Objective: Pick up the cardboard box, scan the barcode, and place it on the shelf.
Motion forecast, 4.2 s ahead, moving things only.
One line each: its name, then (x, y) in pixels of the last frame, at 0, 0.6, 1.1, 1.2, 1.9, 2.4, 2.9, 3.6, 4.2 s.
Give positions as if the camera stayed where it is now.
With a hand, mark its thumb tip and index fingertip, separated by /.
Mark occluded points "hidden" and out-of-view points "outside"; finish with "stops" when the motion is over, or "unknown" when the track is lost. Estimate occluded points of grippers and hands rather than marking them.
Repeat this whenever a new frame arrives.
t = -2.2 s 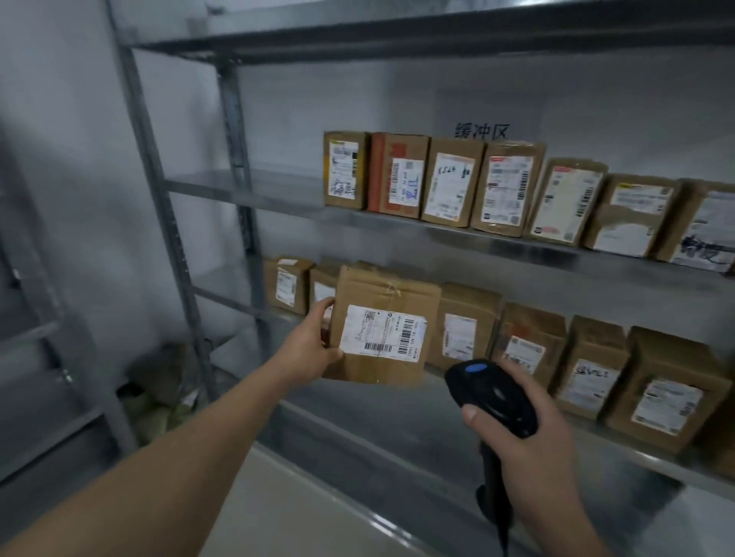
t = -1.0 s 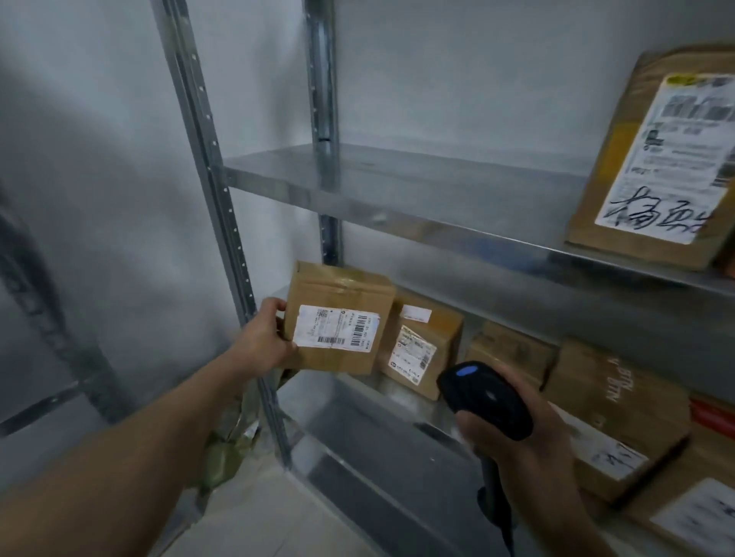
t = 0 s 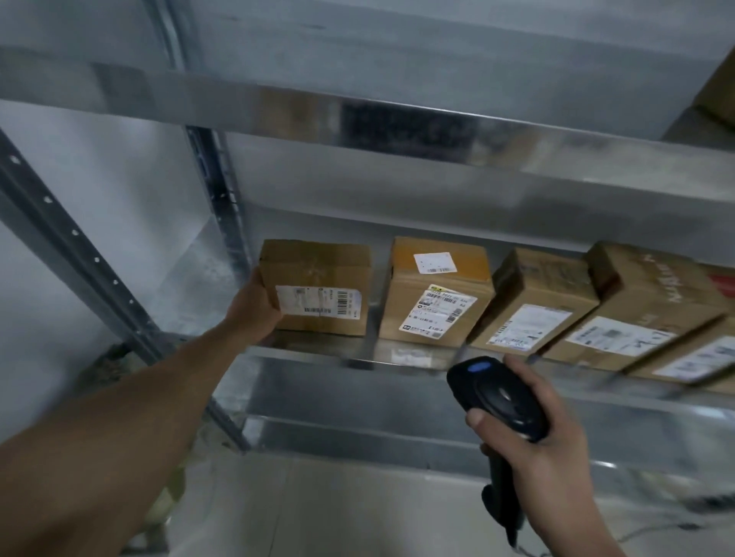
black handheld barcode scanner: (501, 408) (511, 417) (655, 503) (734, 552) hidden hidden hidden hidden hidden
left hand: (287, 303)/(281, 273) (286, 328)/(267, 288) (312, 364)/(283, 351) (345, 377)/(319, 366) outside outside outside unknown
right hand: (468, 422)/(498, 361) (478, 427)/(507, 366) (597, 506)/(645, 437) (660, 544)/(732, 482) outside unknown

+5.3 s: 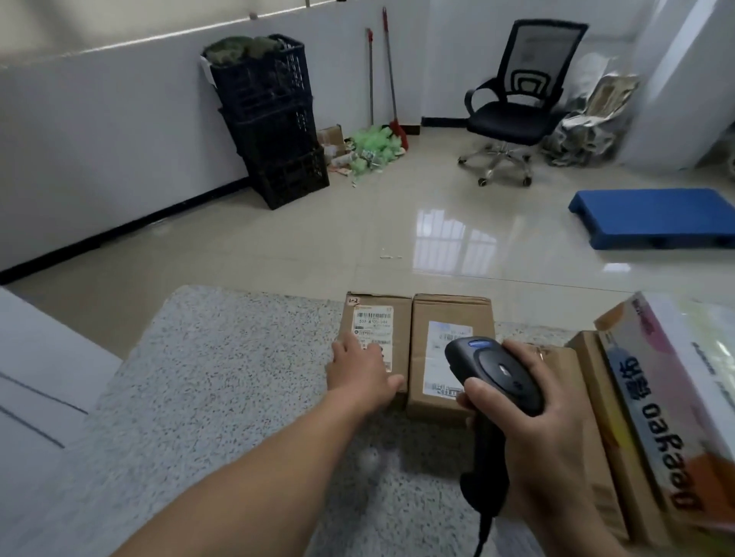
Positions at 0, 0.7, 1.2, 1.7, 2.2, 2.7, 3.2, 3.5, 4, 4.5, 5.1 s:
black handheld barcode scanner: (496, 386) (400, 418) outside outside outside hidden hidden hidden hidden hidden hidden
cardboard box marked 3753: (374, 342) (299, 394) (167, 499) (204, 522) (82, 533) outside hidden hidden hidden hidden hidden
left hand: (402, 375)/(373, 352) (326, 443)/(279, 389) outside/(124, 483) outside/(170, 530) outside unknown
right hand: (468, 392)/(499, 338) (366, 434)/(402, 374) outside outside outside unknown

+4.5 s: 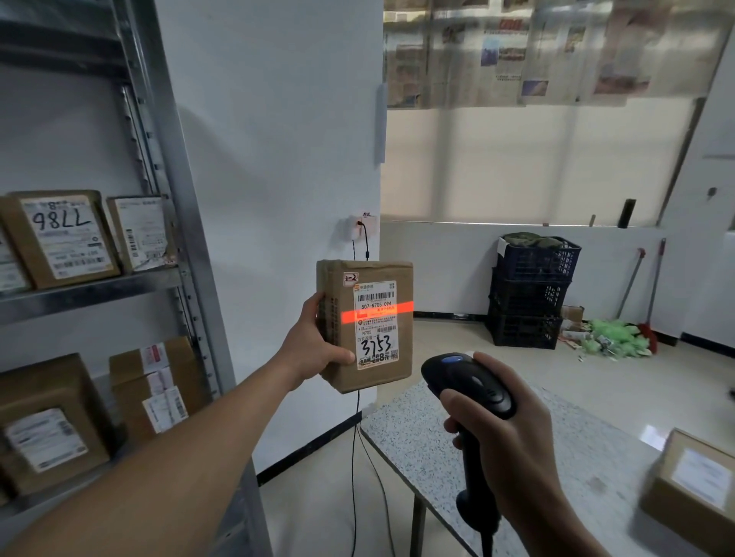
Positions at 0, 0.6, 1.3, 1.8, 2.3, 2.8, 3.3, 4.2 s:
black handheld barcode scanner: (470, 395) (447, 396) (109, 455) outside hidden hidden hidden hidden
cardboard box marked 3753: (365, 325) (326, 329) (46, 348) outside hidden hidden hidden hidden
left hand: (351, 360)/(329, 295) (312, 371)/(283, 298) (5, 423)/outside outside unknown
right hand: (445, 406)/(459, 356) (408, 403)/(429, 363) (62, 476)/(109, 395) unknown

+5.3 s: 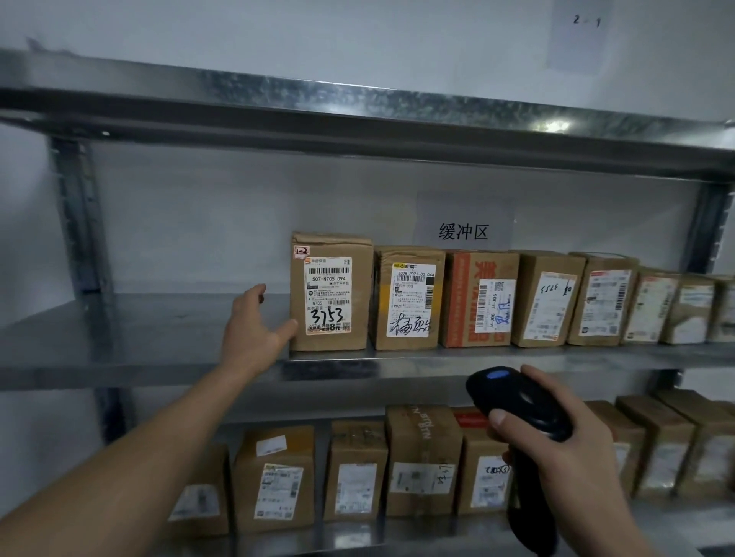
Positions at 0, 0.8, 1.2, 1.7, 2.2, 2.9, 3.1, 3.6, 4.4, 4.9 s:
black handheld barcode scanner: (520, 415) outside outside hidden hidden hidden hidden hidden hidden hidden
left hand: (297, 322)/(263, 285) outside/(708, 404) outside outside outside outside outside unknown
right hand: (489, 421)/(512, 368) outside outside unknown

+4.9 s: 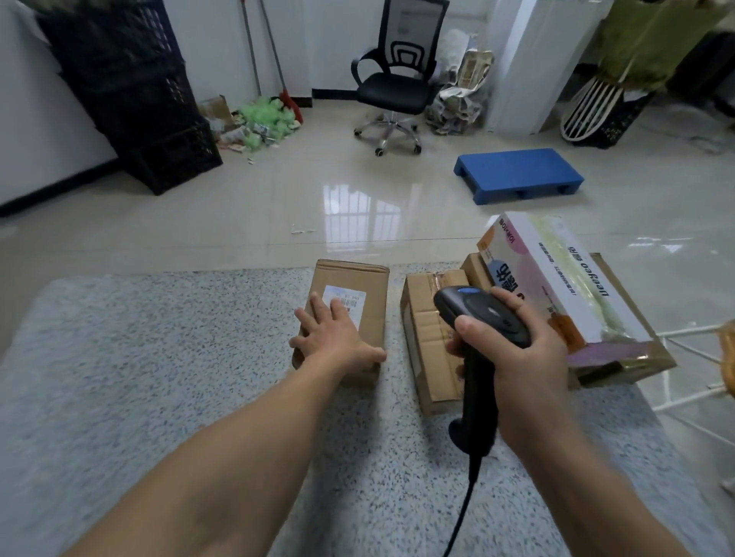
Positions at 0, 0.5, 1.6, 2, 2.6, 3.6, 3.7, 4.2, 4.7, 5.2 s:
black handheld barcode scanner: (482, 327) (419, 474) outside hidden hidden hidden hidden hidden hidden hidden
cardboard box with blue-and-white label: (346, 317) (180, 460) (126, 480) hidden hidden hidden hidden hidden hidden hidden
left hand: (387, 352)/(332, 297) (224, 542)/(150, 451) outside unknown
right hand: (451, 320)/(482, 286) (385, 489)/(408, 401) outside unknown

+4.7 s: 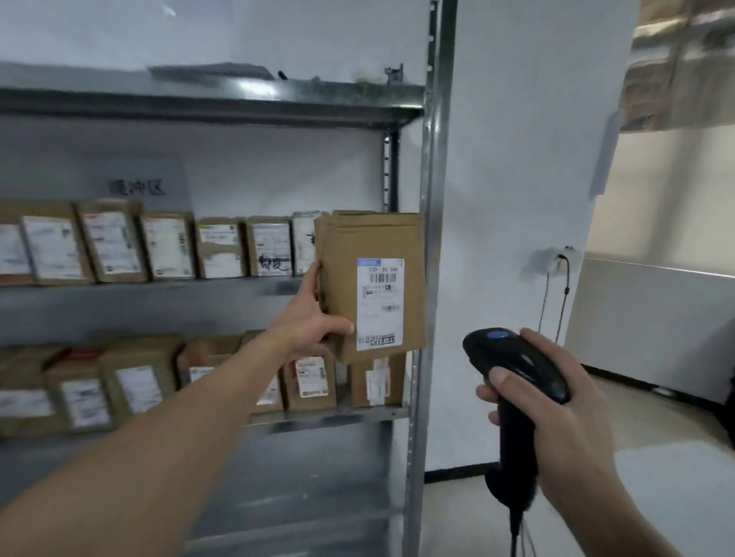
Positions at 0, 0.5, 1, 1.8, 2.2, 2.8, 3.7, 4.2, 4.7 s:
black handheld barcode scanner: (517, 374) (146, 346) outside outside outside outside outside outside (19, 380)
cardboard box with blue-and-white label: (371, 286) (71, 285) outside outside outside outside outside outside hidden
left hand: (354, 330)/(324, 260) (52, 335)/(22, 261) outside outside outside outside outside outside (115, 350)/(140, 329)
right hand: (486, 379)/(513, 334) (125, 350)/(145, 308) outside outside outside outside outside outside (26, 374)/(36, 344)

